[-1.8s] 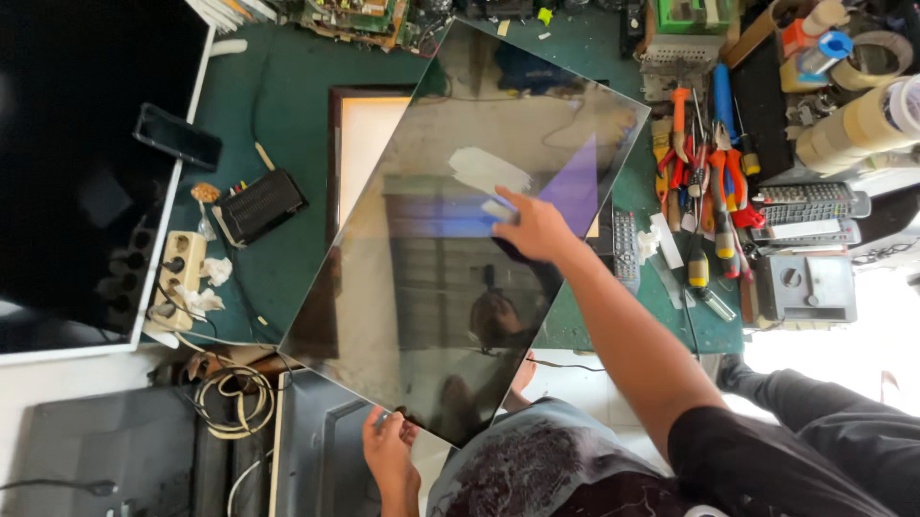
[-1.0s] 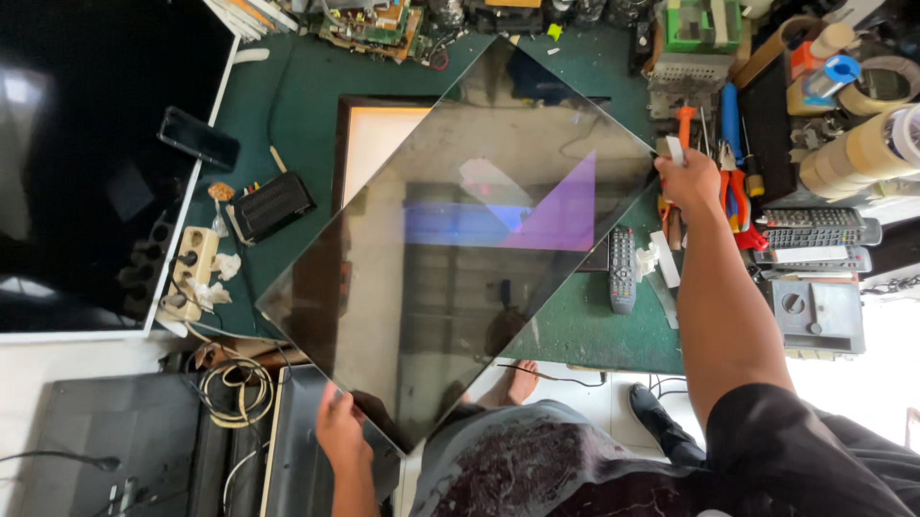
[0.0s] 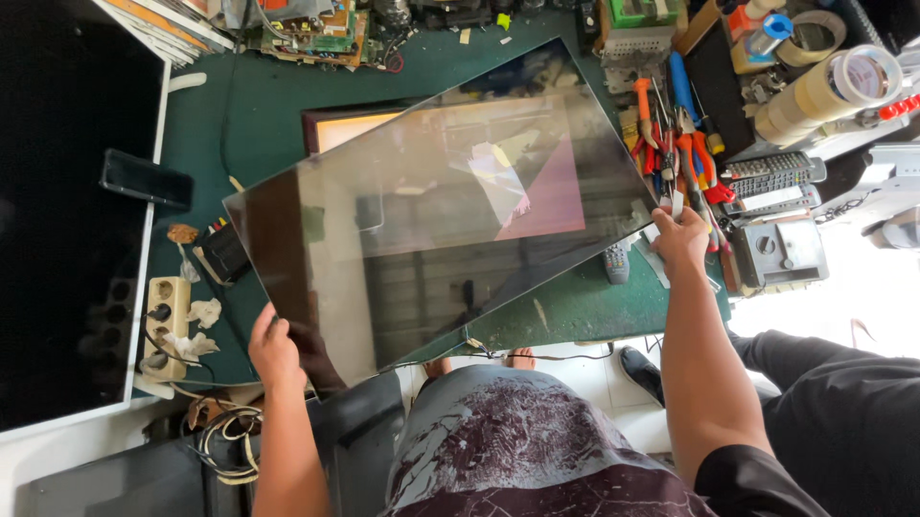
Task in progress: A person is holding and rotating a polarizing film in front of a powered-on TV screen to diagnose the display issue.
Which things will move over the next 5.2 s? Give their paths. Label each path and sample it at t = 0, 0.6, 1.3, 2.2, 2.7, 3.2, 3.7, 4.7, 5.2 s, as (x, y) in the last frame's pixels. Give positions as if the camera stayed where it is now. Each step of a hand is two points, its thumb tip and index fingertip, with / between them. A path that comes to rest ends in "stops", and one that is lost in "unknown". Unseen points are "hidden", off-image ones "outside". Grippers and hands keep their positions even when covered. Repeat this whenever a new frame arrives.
large tinted polarizing film sheet: (443, 213) (441, 233) stops
small silver cutter blade: (677, 204) (663, 161) (661, 163) (663, 165) (665, 166) (668, 169) (674, 185) (659, 197) (666, 172)
left hand: (285, 320)/(272, 304) (321, 391)/(303, 379) (323, 393)/(302, 381) (328, 396)/(309, 384) (333, 401)/(311, 388) (329, 400)/(309, 386) (334, 400)/(310, 385) (340, 410)/(330, 404) (346, 403)/(326, 397)
right hand: (658, 209)/(660, 212) (644, 173)/(644, 171) (644, 176)/(642, 174) (646, 177)/(646, 176) (647, 178)/(647, 177) (648, 179)/(650, 179) (655, 190)/(659, 205) (640, 202)/(641, 205) (642, 182)/(645, 177)

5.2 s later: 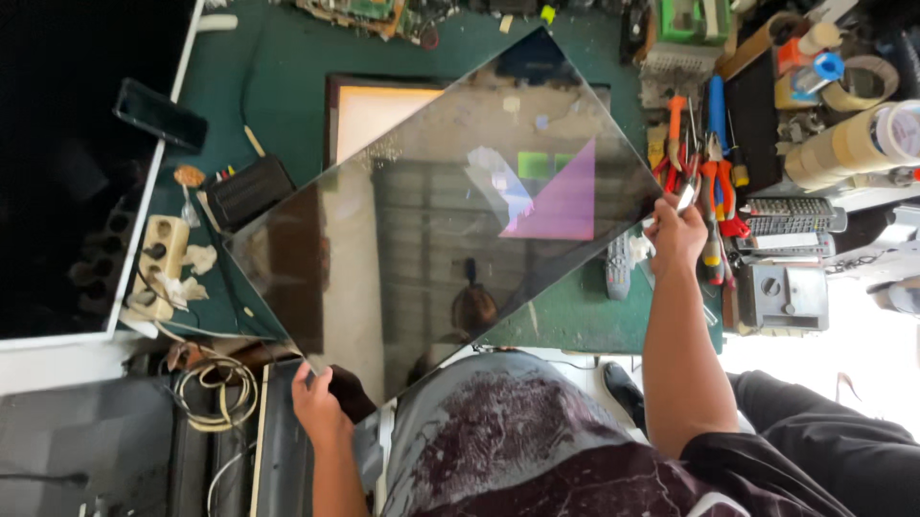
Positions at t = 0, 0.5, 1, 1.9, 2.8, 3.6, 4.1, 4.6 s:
large tinted polarizing film sheet: (447, 221) (449, 221) (450, 221) (448, 205) (442, 183) (441, 182) stops
small silver cutter blade: (686, 197) (670, 215) (685, 196) (689, 238) (668, 279) stops
left hand: (326, 372)/(308, 363) (336, 391)/(314, 380) (338, 396)/(314, 383) (291, 331)/(273, 316) (268, 262)/(252, 241) (268, 297)/(256, 292) (271, 280)/(251, 281) (270, 282)/(242, 277)
right hand: (659, 203)/(663, 198) (653, 220)/(654, 212) (664, 201)/(665, 195) (666, 241)/(666, 239) (644, 277)/(647, 279) stops

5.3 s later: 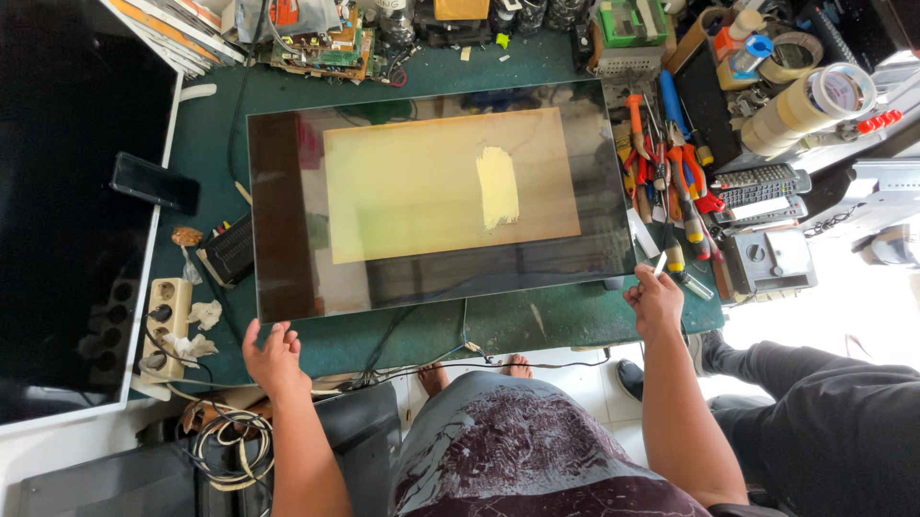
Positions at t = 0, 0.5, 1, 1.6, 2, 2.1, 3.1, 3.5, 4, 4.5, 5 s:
large tinted polarizing film sheet: (436, 198) (436, 198) (435, 197) (438, 196) (438, 198) (438, 198) (445, 193) (444, 191) (443, 187) (442, 187) (452, 182)
small silver cutter blade: (660, 263) (661, 260) (661, 260) (660, 267) (660, 272) (659, 276) (630, 337) (610, 353) (571, 373) (535, 387) (509, 390)
left hand: (276, 327)/(254, 322) (276, 327)/(256, 323) (276, 327)/(255, 323) (272, 319)/(252, 315) (271, 315)/(250, 311) (268, 311)/(248, 307) (256, 246)/(228, 240) (262, 226)/(246, 220) (288, 208)/(275, 201) (299, 189)/(282, 175) (308, 167)/(291, 148)
right hand: (637, 266)/(639, 268) (638, 261)/(640, 263) (637, 260)/(639, 263) (636, 268)/(637, 271) (634, 272)/(637, 274) (634, 275)/(637, 277) (606, 337)/(608, 336) (587, 355)/(590, 355) (550, 378)/(555, 376) (518, 396)/(522, 392) (490, 402)/(494, 397)

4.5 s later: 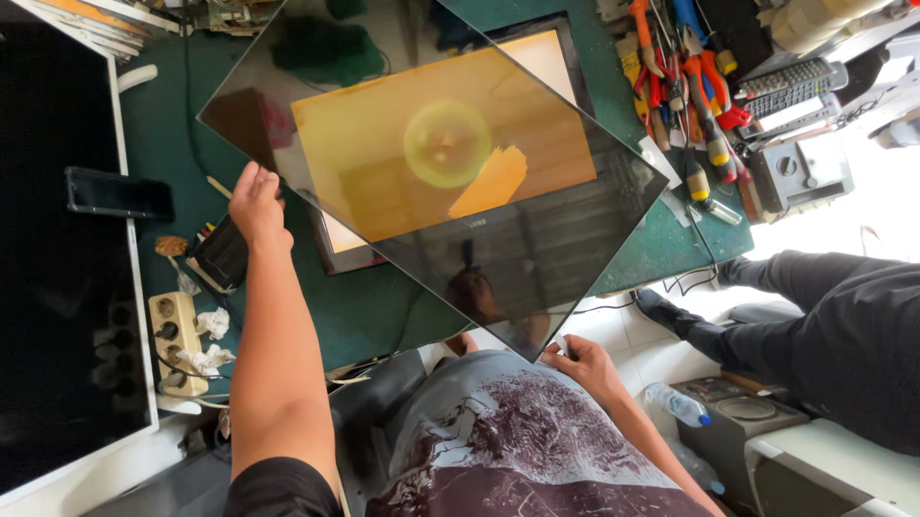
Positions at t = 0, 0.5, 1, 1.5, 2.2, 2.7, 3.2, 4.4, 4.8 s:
large tinted polarizing film sheet: (431, 149) (440, 141) (443, 141) (437, 140) (438, 138) (440, 139) (450, 152) (437, 157) (432, 173)
small silver cutter blade: (561, 346) (535, 353) (529, 355) (531, 354) (537, 351) (556, 340) (633, 268) (591, 294) hidden
left hand: (274, 175)/(252, 163) (278, 148)/(255, 129) (277, 136)/(254, 118) (279, 137)/(255, 120) (283, 142)/(259, 127) (327, 213)/(302, 192) (424, 296)/(410, 290) (388, 310)/(382, 304) (392, 321)/(387, 316)
right hand: (546, 358)/(548, 352) (518, 368)/(521, 362) (513, 368)/(514, 363) (515, 365)/(516, 361) (520, 363)/(523, 358) (538, 345)/(543, 355) (607, 268)/(608, 272) (564, 300)/(569, 305) (574, 305)/(577, 309)

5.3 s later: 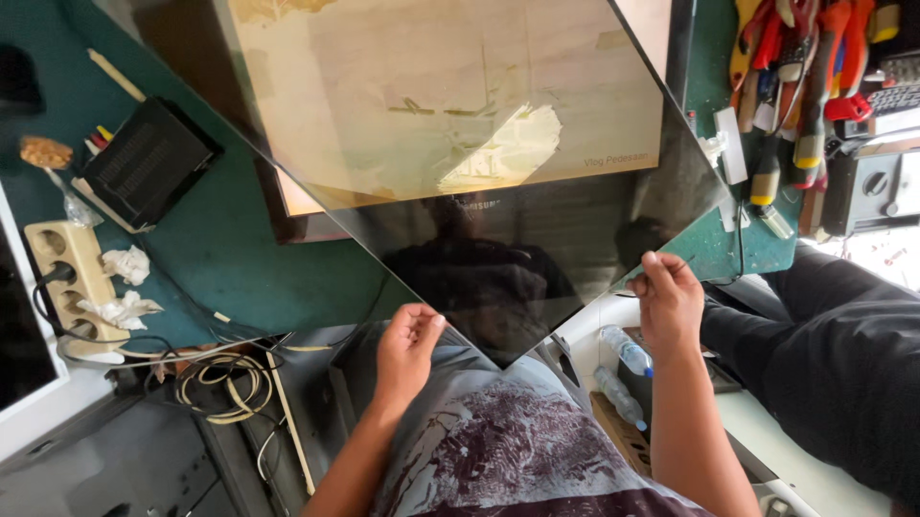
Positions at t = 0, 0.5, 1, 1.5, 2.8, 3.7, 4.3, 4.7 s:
large tinted polarizing film sheet: (414, 93) (453, 88) (486, 109) (494, 117) (430, 169) (421, 136) stops
small silver cutter blade: hidden hidden hidden (768, 232) (756, 26) (767, 55) (735, 268) hidden
left hand: (441, 319)/(437, 315) (511, 326)/(502, 323) (531, 331)/(523, 325) (419, 257)/(412, 257) (473, 324)/(485, 323) (419, 296)/(423, 300) (224, 301)/(213, 300) (220, 312)/(205, 307)
right hand: (649, 258)/(650, 262) (705, 228)/(704, 233) (726, 228)/(725, 235) (738, 218)/(739, 214) (714, 51)/(713, 45) (726, 73)/(727, 69) (705, 255)/(706, 257) (699, 241)/(698, 245)

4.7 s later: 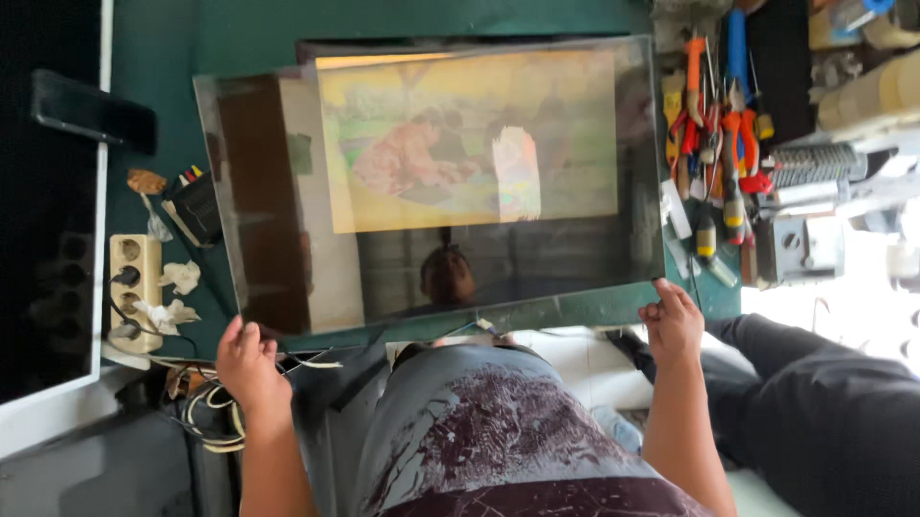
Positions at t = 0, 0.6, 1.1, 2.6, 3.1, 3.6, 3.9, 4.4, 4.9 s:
large tinted polarizing film sheet: (437, 184) (445, 193) (443, 187) (451, 170) (448, 167) (448, 171) (447, 179) (445, 186) (450, 188)
small silver cutter blade: hidden hidden hidden hidden hidden (698, 267) (705, 237) (712, 205) (713, 206)
left hand: (252, 323)/(238, 319) (293, 390)/(279, 383) (303, 392)/(290, 390) (240, 290)/(225, 280) (241, 293)/(224, 284) (254, 320)/(234, 314) (286, 363)/(265, 357) (316, 400)/(298, 399) (319, 403)/(300, 401)
right hand: (660, 280)/(660, 284) (672, 234)/(672, 239) (671, 214)/(672, 218) (657, 271)/(659, 276) (657, 270)/(659, 273) (661, 262)/(663, 266) (672, 232)/(673, 236) (677, 203)/(680, 210) (680, 206)/(684, 213)

